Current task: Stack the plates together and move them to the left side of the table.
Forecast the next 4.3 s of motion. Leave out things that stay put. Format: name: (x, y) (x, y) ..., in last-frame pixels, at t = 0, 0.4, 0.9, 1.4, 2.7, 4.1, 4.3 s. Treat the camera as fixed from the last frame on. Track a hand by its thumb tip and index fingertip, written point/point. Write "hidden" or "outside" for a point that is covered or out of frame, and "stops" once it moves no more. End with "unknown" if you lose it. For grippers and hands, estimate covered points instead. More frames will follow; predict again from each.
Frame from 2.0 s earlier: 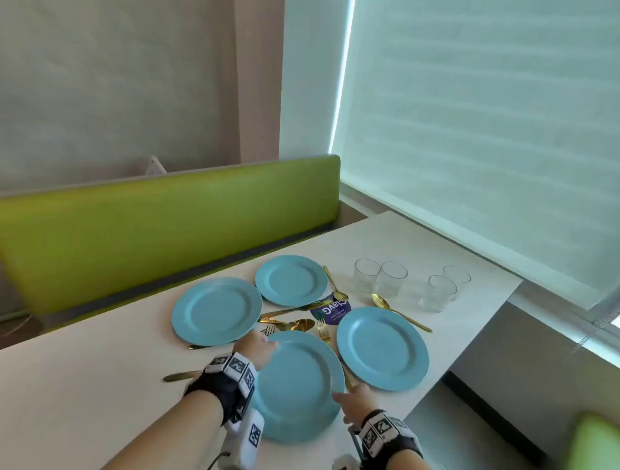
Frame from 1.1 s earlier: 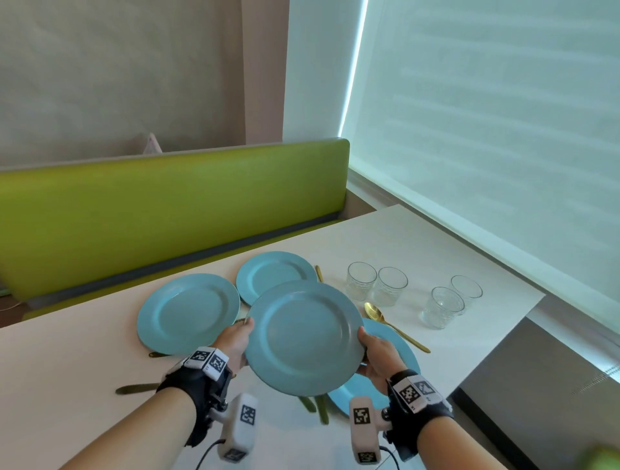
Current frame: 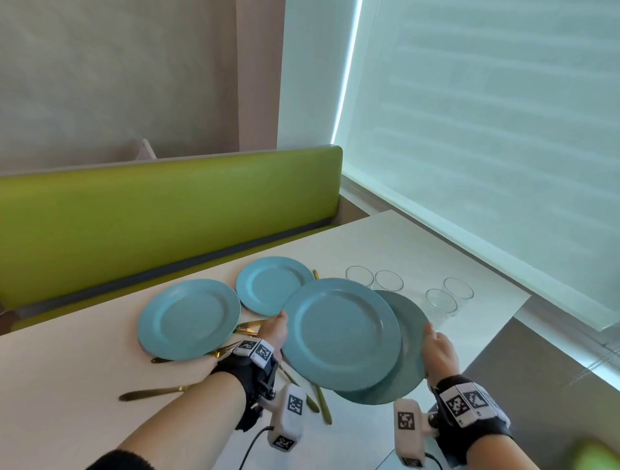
light blue plate: (340, 333) (322, 330) (305, 313) (298, 307) hidden hidden hidden
light blue plate: (382, 351) (338, 343) hidden hidden hidden hidden hidden
light blue plate: (189, 319) (189, 319) (189, 319) (192, 318) (243, 290) (222, 332) (191, 360)
light blue plate: (273, 285) (273, 285) (273, 285) (273, 285) (294, 285) hidden hidden
left hand: (284, 310)/(289, 318) (261, 311)/(267, 314) (206, 315)/(194, 328) (151, 329)/(161, 333) (185, 272)/(196, 285) (140, 311)/(153, 319) (109, 343)/(120, 352)
right hand: (432, 325)/(420, 340) (395, 330)/(384, 333) (345, 302)/(341, 303) (336, 288)/(331, 291) (310, 272)/(311, 284) (279, 323)/(279, 330) (253, 346)/(254, 350)

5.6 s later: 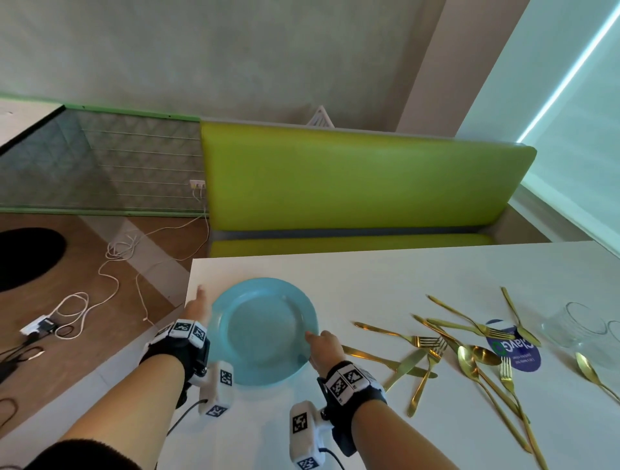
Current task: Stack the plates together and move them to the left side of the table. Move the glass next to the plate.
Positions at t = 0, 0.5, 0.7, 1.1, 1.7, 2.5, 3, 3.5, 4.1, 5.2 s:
light blue plate: (262, 330) (250, 312) (251, 308) (252, 299) stops
clear drinking glass: (573, 325) (573, 325) (573, 325) (573, 325) (573, 325) (571, 325) (560, 313) (524, 315) (315, 371) (235, 366)
clear drinking glass: (608, 342) (608, 342) (608, 342) (608, 342) (608, 342) (608, 342) (618, 344) (608, 344) (393, 403) (287, 376)
left hand: (202, 286)/(203, 310) (180, 272)/(210, 288) (180, 267)/(207, 285) (198, 257)/(192, 281) (441, 278)/(431, 271) (593, 350)/(547, 309) (583, 332)/(544, 302) (548, 341)/(510, 306) (337, 399)/(304, 359) (253, 393)/(230, 363)
right hand: (297, 332)/(302, 342) (281, 302)/(296, 310) (284, 295)/(301, 306) (300, 296)/(327, 301) (541, 360)/(538, 365) outside (589, 351)/(619, 346) (576, 353)/(603, 343) (369, 421)/(394, 385) (273, 399)/(304, 355)

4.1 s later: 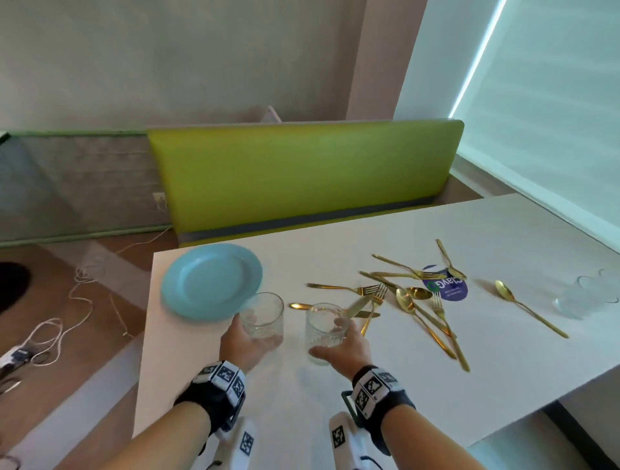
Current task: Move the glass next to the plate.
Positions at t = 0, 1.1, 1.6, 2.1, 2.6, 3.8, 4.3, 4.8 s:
clear drinking glass: (263, 321) (195, 332) (191, 328) stops
clear drinking glass: (325, 330) (238, 326) (233, 318) stops
clear drinking glass: (584, 298) (584, 298) (584, 298) (584, 298) (584, 298) (560, 279) (503, 273) (365, 315)
clear drinking glass: (608, 285) (608, 285) (608, 285) (608, 285) (608, 285) (608, 286) (576, 284) (431, 325)
left hand: (282, 339)/(254, 315) (213, 352)/(191, 333) (228, 345)/(170, 318) (300, 270)/(267, 247) (504, 264)/(491, 250) (569, 298)/(547, 272) (516, 296)/(493, 267) (383, 343)/(356, 306)
right hand: (310, 350)/(333, 323) (230, 351)/(257, 315) (254, 340)/(274, 308) (379, 318)/(391, 305) (576, 328)/(587, 328) (578, 293)/(619, 297) (548, 295)/(578, 291) (406, 339)/(433, 321)

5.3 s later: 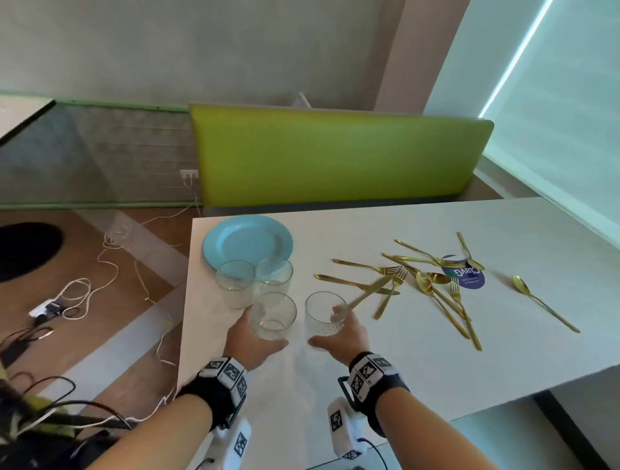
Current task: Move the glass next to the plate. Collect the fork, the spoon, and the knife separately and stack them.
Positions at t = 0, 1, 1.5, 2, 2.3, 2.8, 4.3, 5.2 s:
clear drinking glass: (272, 318) (237, 317) (234, 311) (234, 311) (234, 311) (234, 311) hidden hidden
clear drinking glass: (325, 317) (281, 312) (276, 300) (276, 300) (276, 300) (276, 300) (276, 300) hidden
gold fork: (365, 266) (365, 266) (365, 266) (365, 266) (365, 266) (369, 267) (405, 259) (394, 254)
gold fork: (389, 293) (389, 293) (389, 293) (389, 293) (389, 293) (389, 293) (404, 267) hidden
left hand: (287, 343)/(262, 307) (256, 336)/(217, 316) (271, 326)/(211, 301) (319, 252)/(305, 236) (374, 255)/(368, 244) (365, 269)/(365, 268) (410, 256)/(410, 263) (391, 251)/(394, 260)
right hand: (310, 339)/(332, 310) (269, 338)/(295, 306) (277, 339)/(305, 297) (362, 313)/(379, 295) (412, 303)/(420, 299) (399, 298)/(405, 302) (403, 266)/(405, 268) (454, 294)/(456, 298)

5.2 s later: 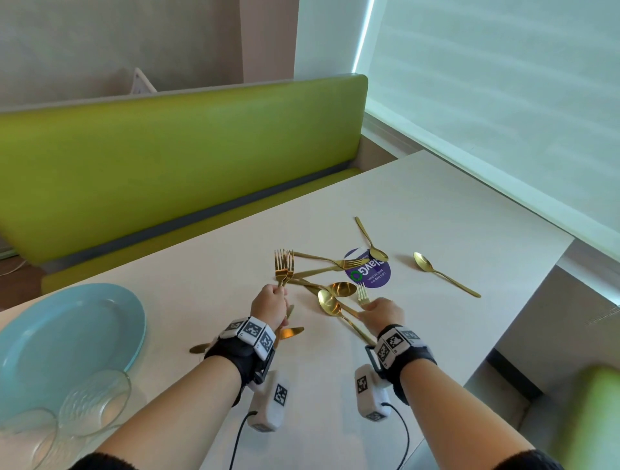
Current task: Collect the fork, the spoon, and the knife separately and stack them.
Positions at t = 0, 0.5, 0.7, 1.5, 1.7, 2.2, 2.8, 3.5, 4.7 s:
gold fork: (283, 286) (280, 290) (278, 289) (279, 292) (261, 289) (248, 268) (261, 264) (296, 285) (279, 270)
gold fork: (367, 305) (374, 314) (383, 311) (281, 298) hidden hidden hidden hidden hidden
gold fork: (329, 260) (329, 260) (329, 260) (329, 260) (329, 260) (322, 258) (292, 279) (298, 281) hidden
left hand: (278, 285)/(287, 292) (283, 291)/(287, 294) (281, 290)/(285, 293) (281, 286)/(287, 291) (262, 284)/(269, 288) (247, 262)/(257, 266) (261, 268)/(265, 266) (304, 297)/(308, 296) (282, 266)/(288, 264)
right hand: (361, 310)/(365, 311) (386, 332)/(385, 338) (390, 327)/(391, 334) (279, 299)/(286, 306) (285, 285)/(289, 292) (333, 256)/(333, 258) (296, 263)/(296, 265) (313, 300)/(307, 297) (376, 242)/(374, 247)

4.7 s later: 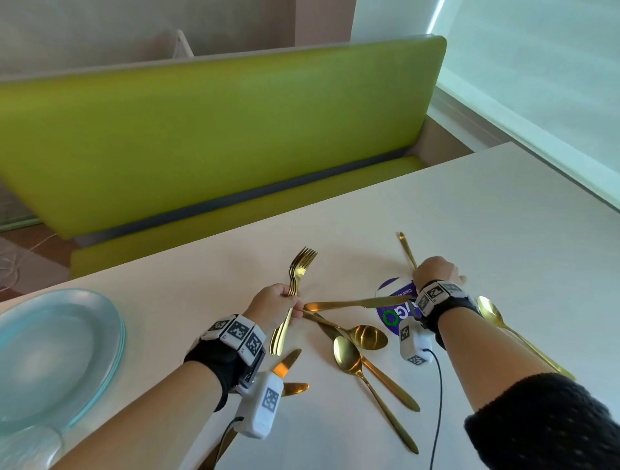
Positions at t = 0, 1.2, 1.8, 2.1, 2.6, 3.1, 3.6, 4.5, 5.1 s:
gold fork: (292, 296) (274, 329) (253, 321) (259, 314) (250, 461) (264, 462) (283, 410) (357, 362) (360, 348)
gold spoon: (414, 262) (280, 327) (261, 319) (267, 311) hidden hidden hidden hidden hidden
gold spoon: (349, 331) (349, 331) (337, 320) (298, 340) (265, 444) outside (288, 417) hidden hidden
gold spoon: (368, 386) (368, 386) (368, 386) (368, 386) (368, 386) (368, 386) (361, 382) (370, 357) (370, 342)
left hand: (294, 296)/(301, 295) (283, 342)/(285, 338) (258, 326)/(264, 317) (261, 326)/(271, 318) (280, 453)/(279, 448) outside/(287, 469) (297, 406)/(299, 408) (374, 355)/(374, 360) (372, 339)/(376, 346)
right hand: (425, 274)/(422, 280) (325, 309)/(324, 304) (342, 308)/(341, 306) (320, 340)/(321, 340) (298, 449)/(292, 454) (367, 447)/(368, 416) (371, 391)/(370, 383) (368, 366)/(373, 375) (528, 337)/(519, 332)

